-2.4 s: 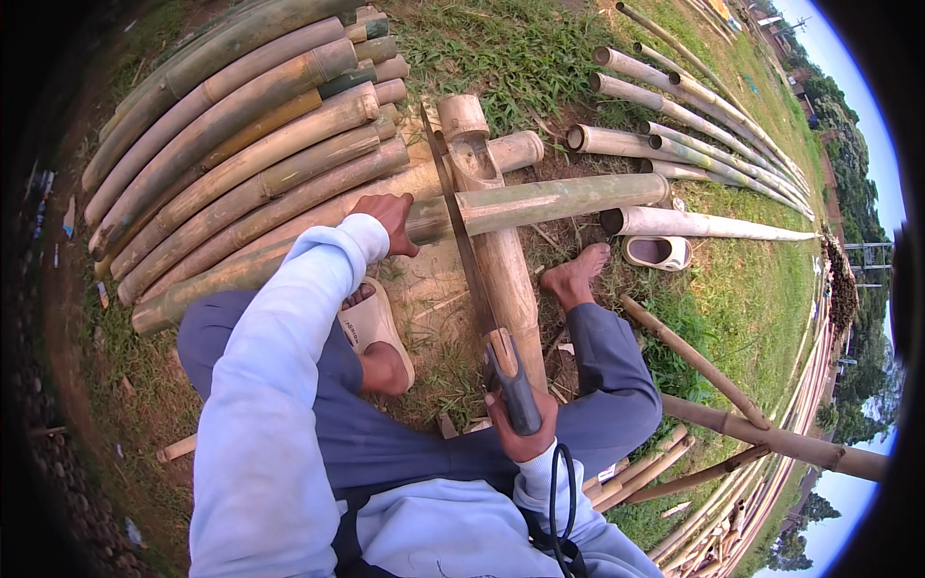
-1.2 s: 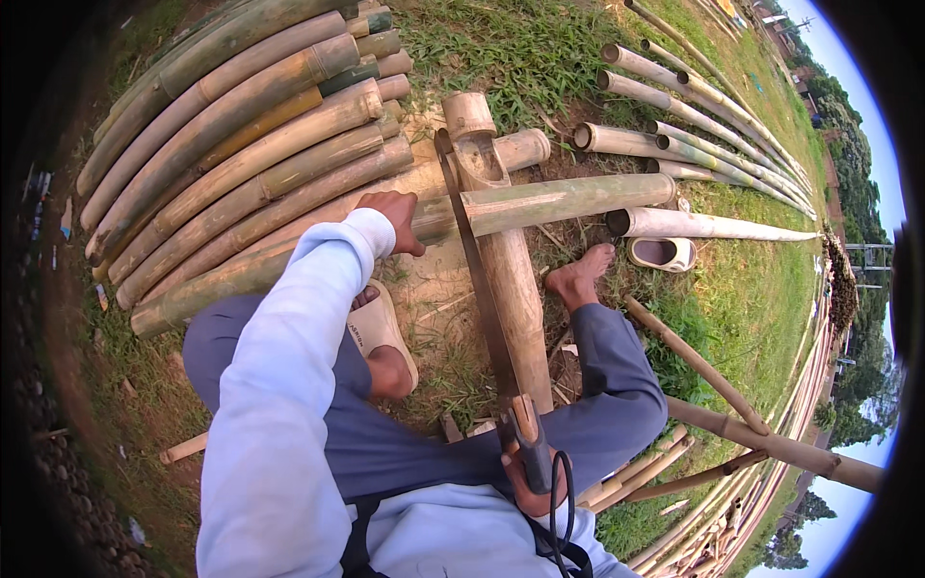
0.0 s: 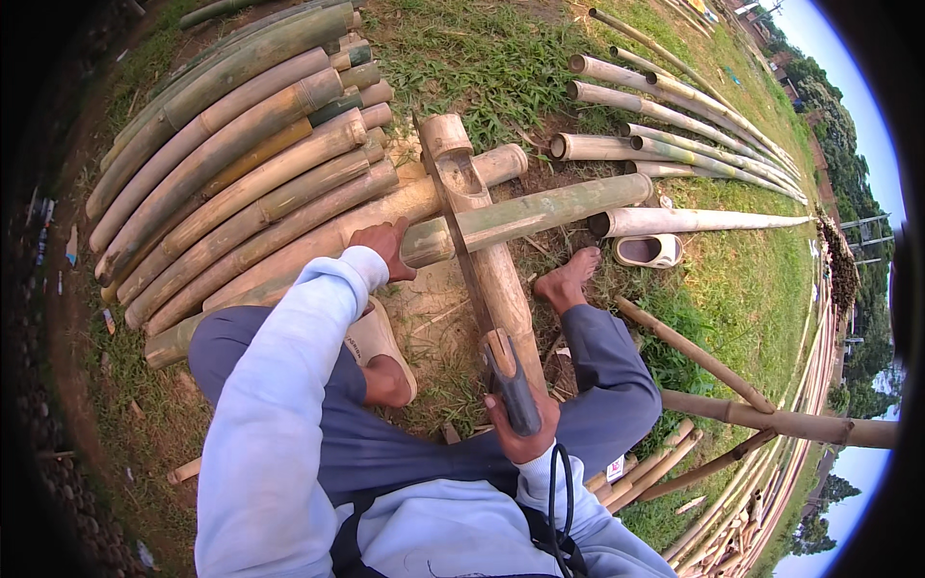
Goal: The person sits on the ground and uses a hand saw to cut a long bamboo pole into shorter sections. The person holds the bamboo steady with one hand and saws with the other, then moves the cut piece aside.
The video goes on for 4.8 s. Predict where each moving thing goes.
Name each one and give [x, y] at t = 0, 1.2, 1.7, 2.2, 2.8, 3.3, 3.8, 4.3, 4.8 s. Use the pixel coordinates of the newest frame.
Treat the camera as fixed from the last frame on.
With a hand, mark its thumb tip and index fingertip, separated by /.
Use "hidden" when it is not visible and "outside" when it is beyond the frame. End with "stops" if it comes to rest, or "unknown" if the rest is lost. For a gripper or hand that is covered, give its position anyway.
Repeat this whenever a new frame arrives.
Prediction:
hand saw: [474, 286] [489, 308] [483, 305] [487, 296] [483, 288] [473, 283] stops
long green and tan bamboo pole: [422, 243] [409, 256] [420, 246] [431, 244] [425, 227] stops
left hand: [409, 274]/[395, 234] [420, 276]/[421, 234] [417, 274]/[411, 231] [419, 272]/[408, 236] [415, 249]/[406, 207] [419, 239]/[403, 203] [408, 248]/[396, 211] stops
right hand: [487, 401]/[498, 394] [507, 428]/[513, 420] [502, 413]/[511, 412] [507, 405]/[514, 387] [501, 399]/[511, 388] [493, 393]/[502, 380] [489, 389]/[498, 379] [491, 394]/[497, 390] [490, 388]/[494, 380]

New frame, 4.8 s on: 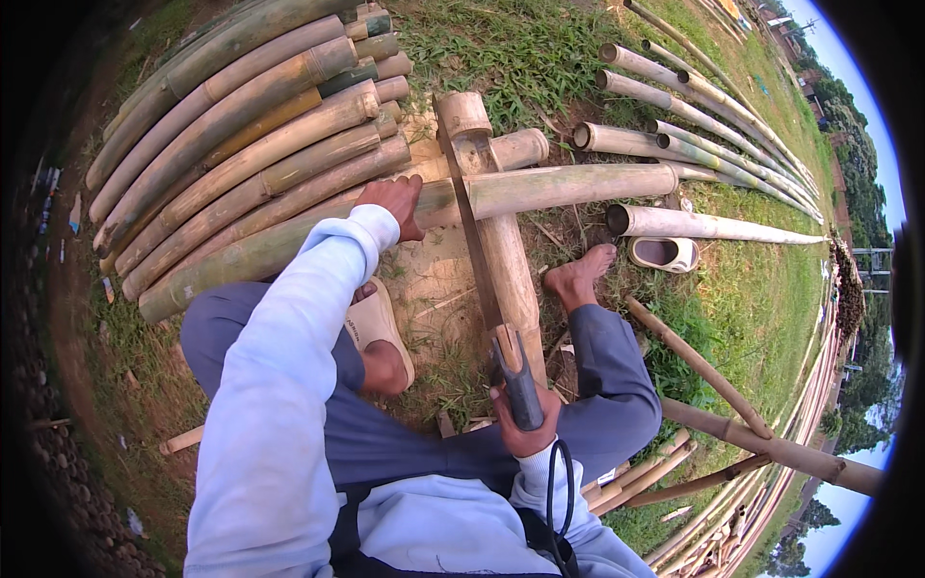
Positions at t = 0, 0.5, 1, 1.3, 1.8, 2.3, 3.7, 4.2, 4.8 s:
hand saw: [481, 275] [467, 222] [476, 243] [463, 206] [479, 283] [476, 280] [488, 303] [462, 205] [455, 189]
right hand: [489, 390]/[494, 381] [472, 324]/[485, 314] [486, 344]/[492, 336] [467, 302]/[477, 291] [489, 400]/[495, 382] [485, 399]/[494, 382] [499, 422]/[504, 405] [465, 305]/[472, 300] [462, 272]/[474, 269]

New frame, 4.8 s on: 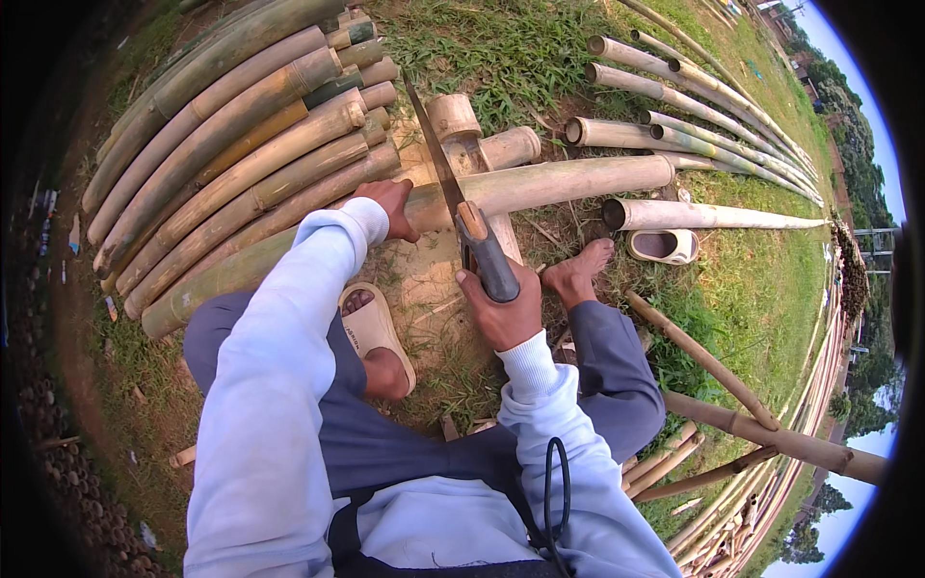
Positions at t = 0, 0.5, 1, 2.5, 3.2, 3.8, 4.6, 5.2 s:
hand saw: [451, 191] [489, 307] [451, 181] [458, 193] [495, 321] [485, 304] [501, 338] [460, 201]
right hand: [461, 275]/[473, 271] [493, 432]/[504, 411] [460, 258]/[471, 262] [460, 286]/[471, 277] [514, 449]/[519, 435] [493, 431]/[501, 413] [518, 481]/[524, 473] [466, 298]/[474, 292]

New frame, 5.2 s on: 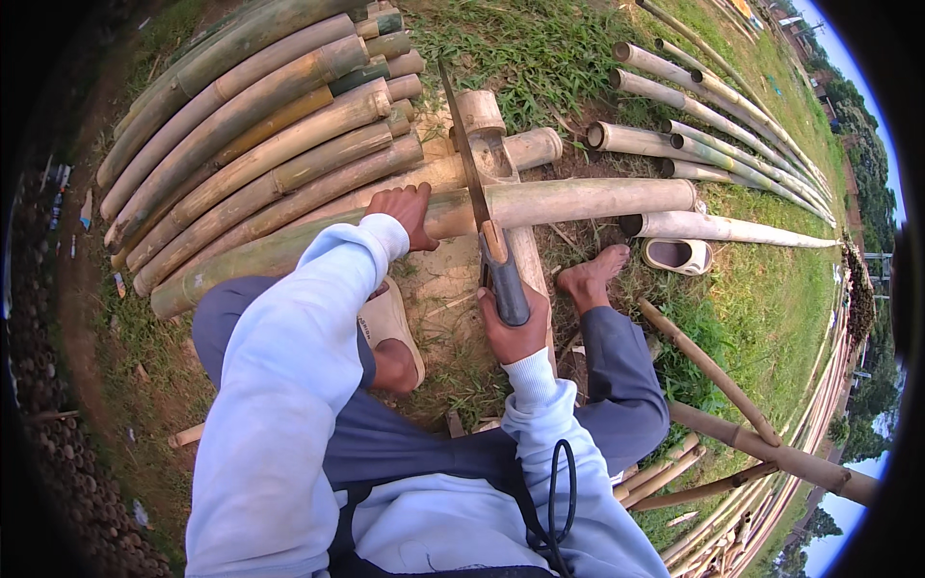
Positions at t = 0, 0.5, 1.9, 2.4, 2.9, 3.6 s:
hand saw: [477, 197] [508, 330] [495, 319] [499, 307] [498, 304] [494, 313]
long green and tan bamboo pole: [441, 214] [445, 207] [435, 192] [436, 194] [435, 192] [440, 205]
left hand: [431, 242]/[415, 202] [428, 238]/[414, 197] [423, 223]/[411, 173] [429, 222]/[415, 171] [427, 223]/[414, 176] [427, 234]/[414, 191]
right hand: [479, 294]/[487, 288] [513, 463]/[521, 452] [485, 429]/[494, 421] [492, 425]/[500, 414] [488, 427]/[498, 418] [498, 451]/[508, 437]

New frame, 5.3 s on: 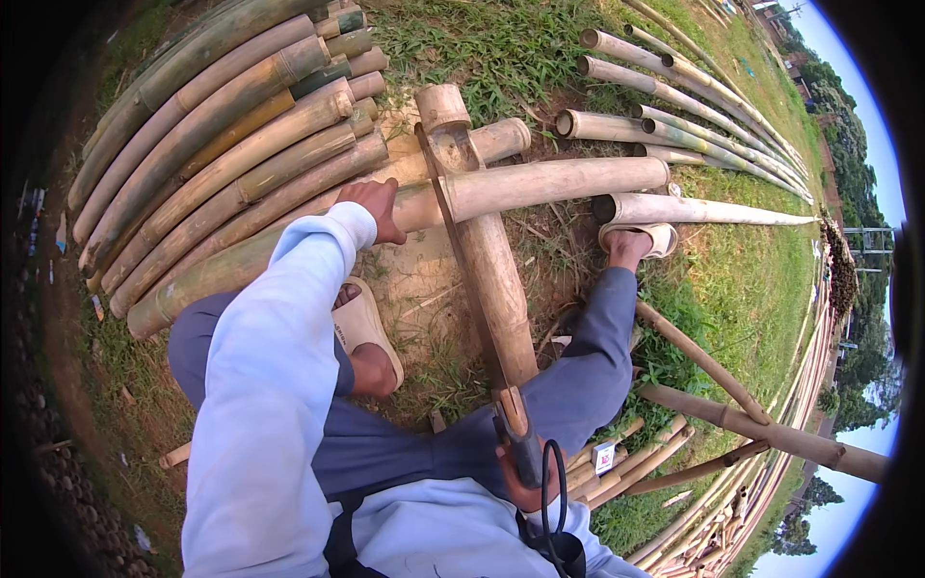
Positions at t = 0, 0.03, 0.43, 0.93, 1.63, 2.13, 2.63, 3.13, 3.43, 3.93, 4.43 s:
hand saw: [478, 318] [478, 314] [457, 254] [452, 206] [454, 257] [455, 222] [460, 249] [477, 288] [458, 241] [445, 194] [454, 213]
long green and tan bamboo pole: [413, 207] [412, 206] [406, 205] [414, 203] [405, 204] [410, 193] [410, 193] [415, 194] [408, 191] [412, 191] [411, 181]
left hand: [398, 238]/[384, 200] [398, 236]/[383, 198] [395, 229]/[379, 192] [400, 228]/[385, 186] [392, 226]/[377, 186] [402, 218]/[381, 181] [396, 221]/[383, 183] [398, 228]/[386, 189] [397, 224]/[386, 180] [397, 222]/[385, 182] [394, 216]/[384, 168]
right hand: [499, 446]/[502, 427] [499, 437]/[502, 419] [471, 357]/[477, 347] [463, 314]/[469, 308] [470, 364]/[475, 349] [476, 316]/[479, 313] [487, 364]/[491, 356] [494, 404]/[495, 391] [480, 358]/[485, 347] [466, 307]/[472, 301] [473, 335]/[480, 329]

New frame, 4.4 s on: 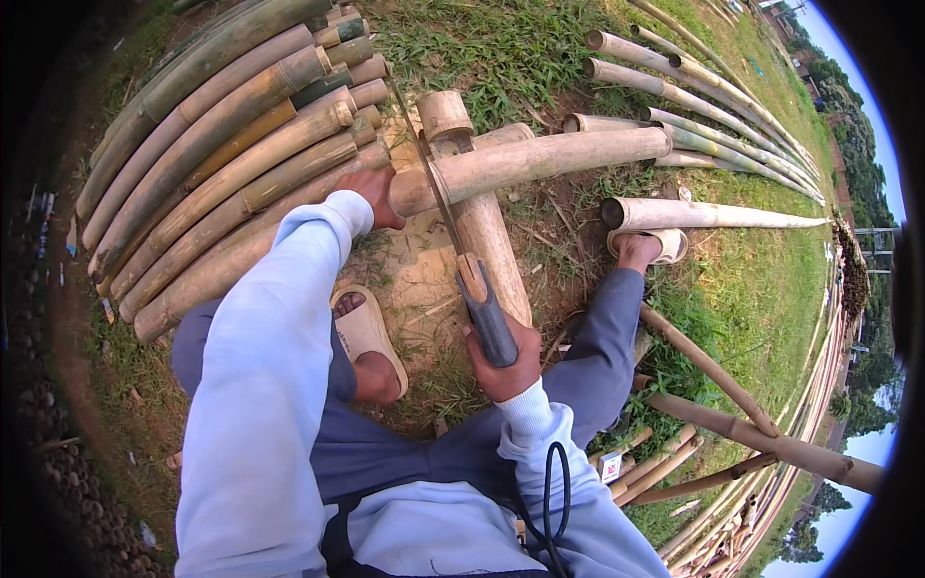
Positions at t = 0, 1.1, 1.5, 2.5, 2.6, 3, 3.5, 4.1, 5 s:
hand saw: [449, 227] [462, 297] [468, 328] [475, 357] [477, 344] [474, 362] [480, 362] [471, 333] [484, 361]
long green and tan bamboo pole: [409, 192] [423, 243] [421, 236] [419, 234] [422, 232] [414, 233] [418, 233] stops
left hand: [393, 228]/[382, 179] [405, 268]/[402, 222] [405, 266]/[391, 228] stops
right hand: [469, 351]/[476, 344] [469, 403]/[477, 392] [481, 438]/[486, 426] [489, 474]/[494, 457] [490, 464]/[493, 450] [485, 469]/[489, 451] [489, 480]/[494, 465] [486, 447]/[491, 433] [498, 479]/[502, 465]

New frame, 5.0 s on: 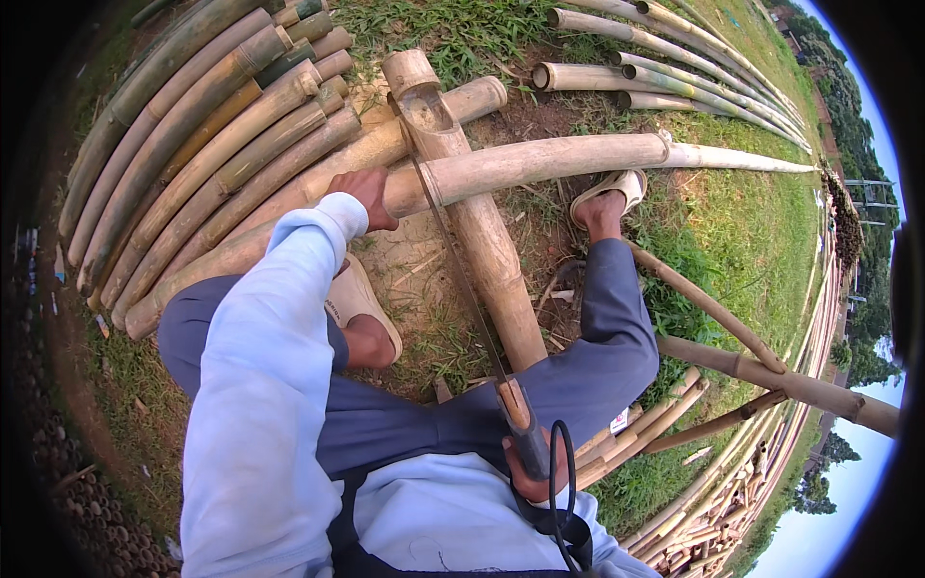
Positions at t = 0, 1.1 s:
hand saw: [476, 308] [436, 207]
right hand: [503, 432]/[505, 416] [454, 313]/[459, 301]

